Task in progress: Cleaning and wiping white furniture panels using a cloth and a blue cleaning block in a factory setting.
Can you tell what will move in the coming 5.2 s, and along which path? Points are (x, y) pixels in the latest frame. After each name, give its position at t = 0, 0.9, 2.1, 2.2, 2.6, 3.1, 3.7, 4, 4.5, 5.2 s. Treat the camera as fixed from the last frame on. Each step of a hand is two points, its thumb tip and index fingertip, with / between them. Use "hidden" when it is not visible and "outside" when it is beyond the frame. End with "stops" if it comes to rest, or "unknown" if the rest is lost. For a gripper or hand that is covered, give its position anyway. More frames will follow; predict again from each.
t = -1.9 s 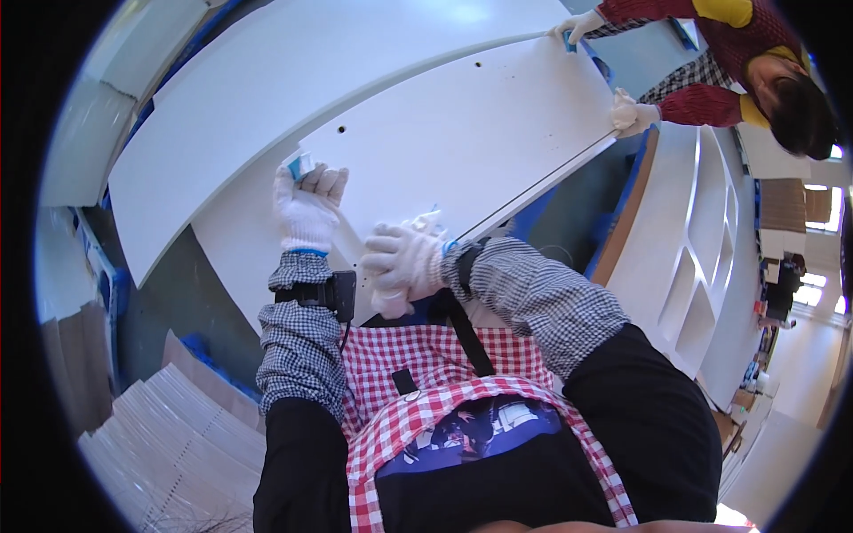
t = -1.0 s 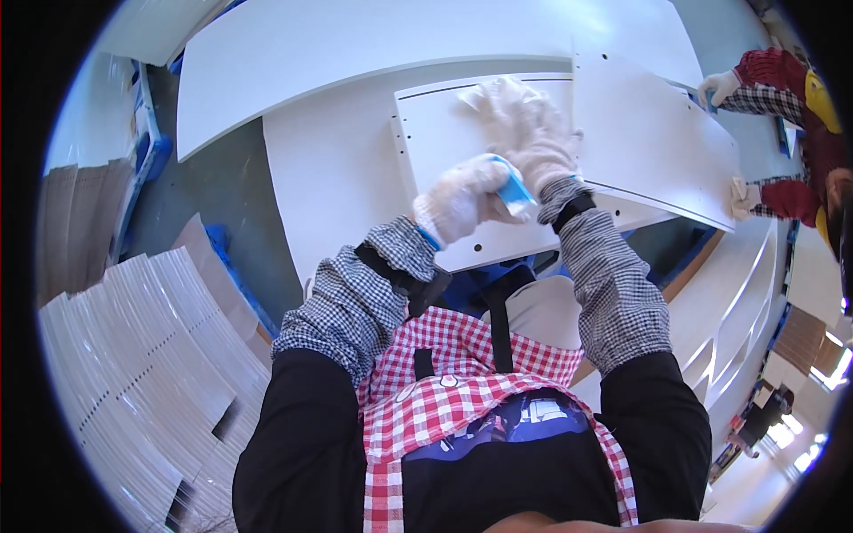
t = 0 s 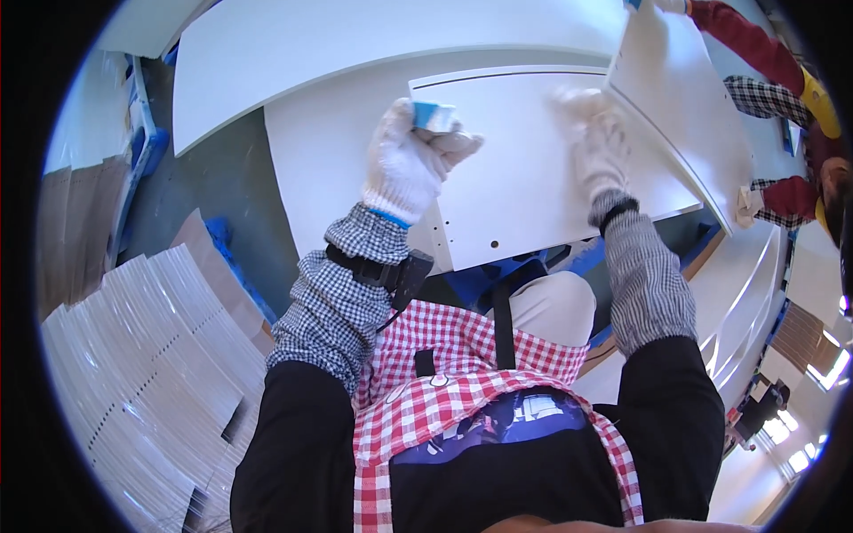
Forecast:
blue cleaning block: (432, 117) (457, 167) (488, 199) (491, 198) (504, 200) (444, 119) (535, 142) (559, 129) (554, 175) (582, 194)
white cloth: (581, 107) (647, 149) (412, 137) (426, 191) (561, 182) (446, 231) (657, 133) (660, 134) (700, 142) (650, 37)
left hand: (396, 98)/(435, 117) (444, 148)/(468, 142) (494, 146)/(504, 155) (496, 146)/(508, 156) (502, 169)/(513, 159) (427, 112)/(435, 111) (532, 163)/(537, 136) (566, 153)/(561, 134) (556, 180)/(564, 147) (582, 196)/(584, 167)
right hand: (577, 136)/(599, 111) (639, 165)/(651, 137) (453, 184)/(436, 143) (476, 242)/(466, 223) (574, 208)/(561, 177) (458, 264)/(439, 245) (645, 147)/(670, 133) (651, 148)/(670, 135) (688, 146)/(706, 144) (646, 48)/(654, 28)

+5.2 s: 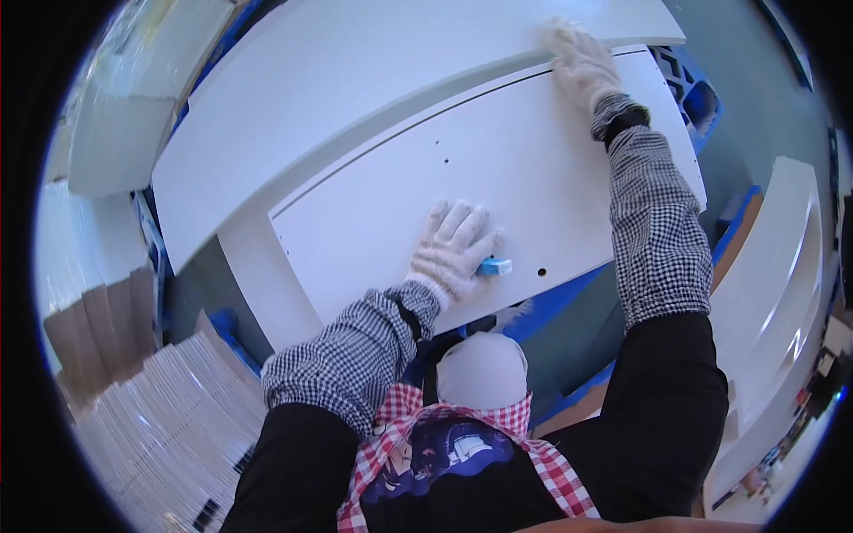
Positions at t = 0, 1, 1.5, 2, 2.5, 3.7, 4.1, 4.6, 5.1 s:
blue cleaning block: (494, 266) hidden hidden hidden (316, 134) (216, 243) (291, 386) (390, 429) (387, 336)
white cloth: (562, 37) (417, 176) (456, 284) (533, 230) (468, 225) (483, 204) (572, 266) (591, 331) (539, 278)
white furniture panel: (486, 200) (486, 200) (486, 200) (482, 212) (462, 197) (460, 214) (520, 335) (499, 331) (492, 242)
left hand: (494, 268)/(495, 235) (293, 181)/(298, 174) (272, 203)/(279, 198) (354, 150)/(343, 142) (319, 150)/(300, 150) (226, 245)/(212, 226) (291, 387)/(284, 368) (371, 421)/(381, 403) (387, 348)/(391, 324)
right hand: (560, 54)/(565, 23) (403, 200)/(386, 156) (467, 310)/(447, 303) (529, 272)/(529, 255) (479, 258)/(471, 239) (473, 198)/(482, 182) (672, 267)/(646, 219) (643, 308)/(632, 291) (579, 254)/(579, 245)

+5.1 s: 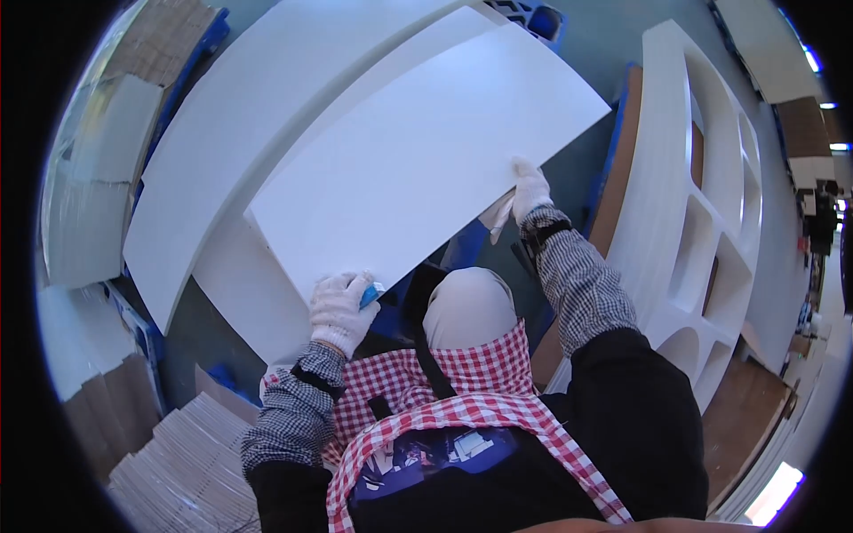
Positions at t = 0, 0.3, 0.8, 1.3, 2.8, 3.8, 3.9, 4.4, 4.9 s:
blue cleaning block: (372, 293) (378, 290) (342, 260) (369, 214) (391, 230) (383, 231) (385, 231) (385, 238) (391, 232)
white cloth: (498, 213) (507, 220) (542, 141) (492, 109) (519, 48) (532, 136) stops
white furniture panel: (433, 167) (426, 151) stops
left hand: (375, 307)/(371, 279) (380, 299)/(373, 271) (371, 263)/(359, 242) (384, 219)/(357, 183) (409, 240)/(390, 200) (396, 238)/(374, 200) (397, 239)/(375, 201) (399, 245)/(374, 208) (401, 241)/(380, 202)
right hand: (517, 162)/(515, 160) (514, 164)/(508, 170) (550, 119)/(551, 112) (502, 141)/(502, 99) (496, 66)/(502, 45) (575, 104)/(601, 96) (569, 94)/(594, 84) (530, 35)/(543, 32) (547, 46)/(557, 44)

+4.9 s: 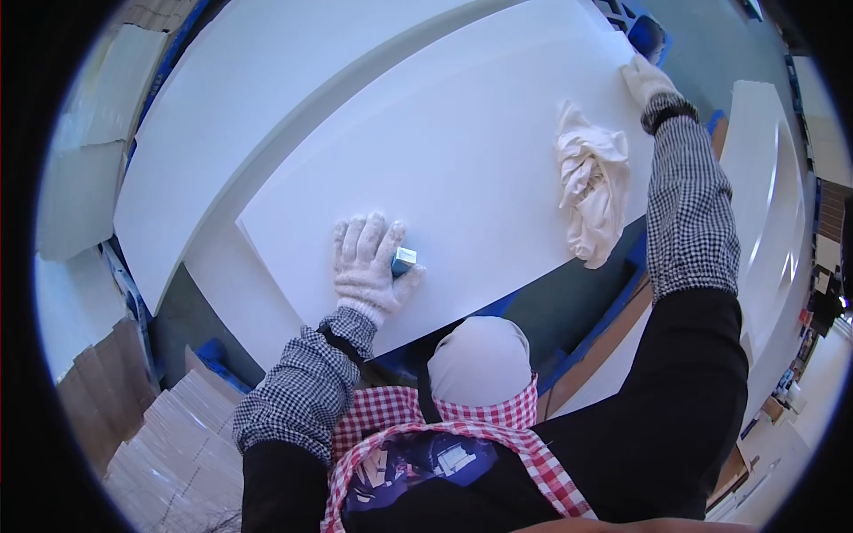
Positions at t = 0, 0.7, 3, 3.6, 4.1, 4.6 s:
blue cleaning block: (404, 261) (413, 243) (425, 168) (457, 200) (468, 221) (468, 221)
white cloth: (592, 180) (441, 201) (606, 181) (640, 171) (631, 97) (661, 204)
left hand: (414, 271)/(396, 226) (422, 255)/(403, 211) (437, 184)/(422, 148) (459, 212)/(454, 168) (466, 234)/(467, 192) (463, 234)/(464, 190)
right hand: (625, 64)/(635, 62) (460, 211)/(451, 171) (611, 158)/(634, 143) (653, 137)/(655, 134) (617, 37)/(627, 47) (656, 159)/(658, 161)

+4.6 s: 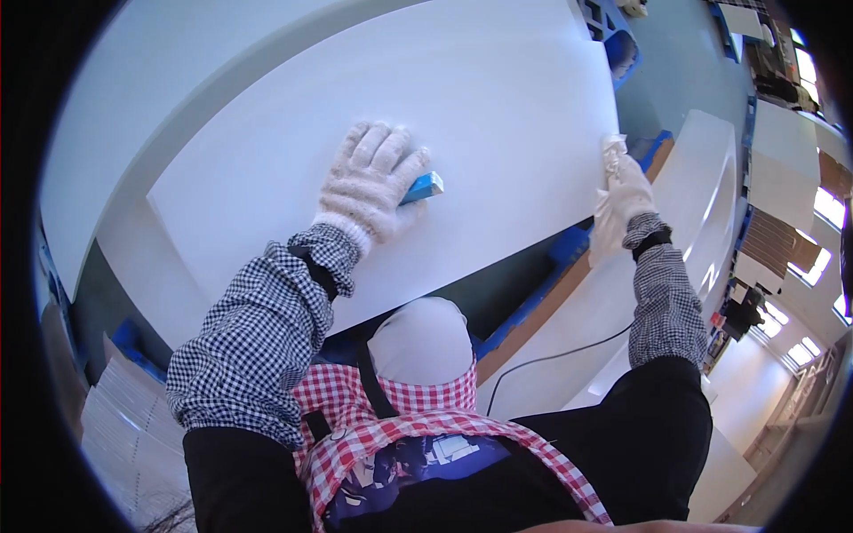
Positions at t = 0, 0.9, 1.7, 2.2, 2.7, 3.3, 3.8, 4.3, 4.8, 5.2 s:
blue cleaning block: (422, 188) (422, 176) (427, 171) (419, 170) (423, 167) (426, 150) (276, 227) (271, 217) stops
white cloth: (609, 193) (598, 213) (550, 164) (550, 164) (550, 164) (503, 190) (504, 178) (467, 179) stops
left hand: (415, 201)/(423, 154) (413, 190)/(420, 144) (420, 184)/(426, 141) (414, 183)/(418, 139) (420, 179)/(423, 137) (433, 165)/(421, 120) (292, 230)/(295, 209) (280, 223)/(304, 202) (276, 221)/(307, 202) (275, 218)/(312, 199)
right hand: (612, 151)/(611, 154) (609, 175)/(612, 172) (611, 132)/(614, 112) (609, 136)/(606, 117) (595, 139)/(598, 129) (424, 180)/(458, 139) (446, 168)/(480, 134) (384, 176)/(414, 134) (397, 175)/(423, 138) (395, 176)/(421, 137)

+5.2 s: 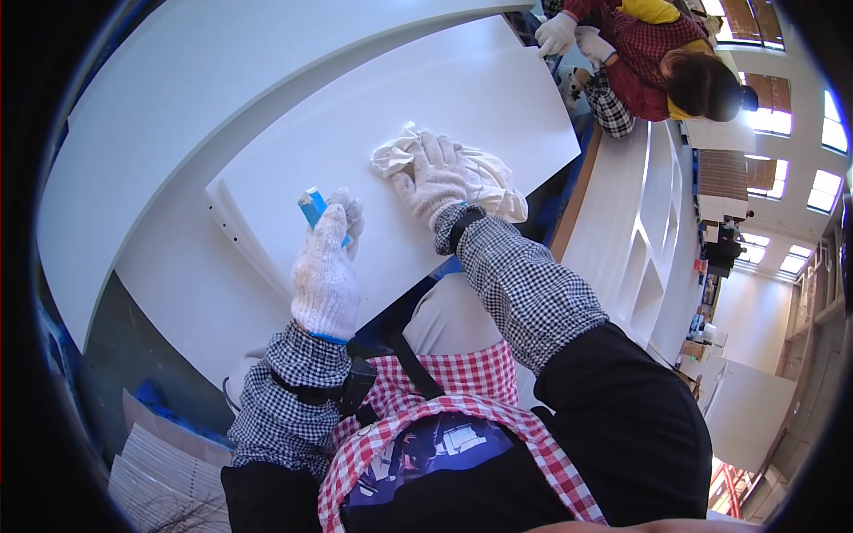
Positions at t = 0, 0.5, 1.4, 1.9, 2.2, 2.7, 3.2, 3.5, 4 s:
white cloth: (457, 171) (456, 171) (454, 171) (454, 172) (455, 173) (455, 174) (455, 174) (444, 180) (483, 159)
left hand: (325, 209)/(345, 195) (328, 204)/(345, 192) (329, 203)/(345, 192) (329, 202)/(347, 192) (332, 204)/(349, 192) (336, 201)/(352, 193) (334, 197)/(342, 186) (330, 206)/(317, 189) (337, 227)/(320, 187)

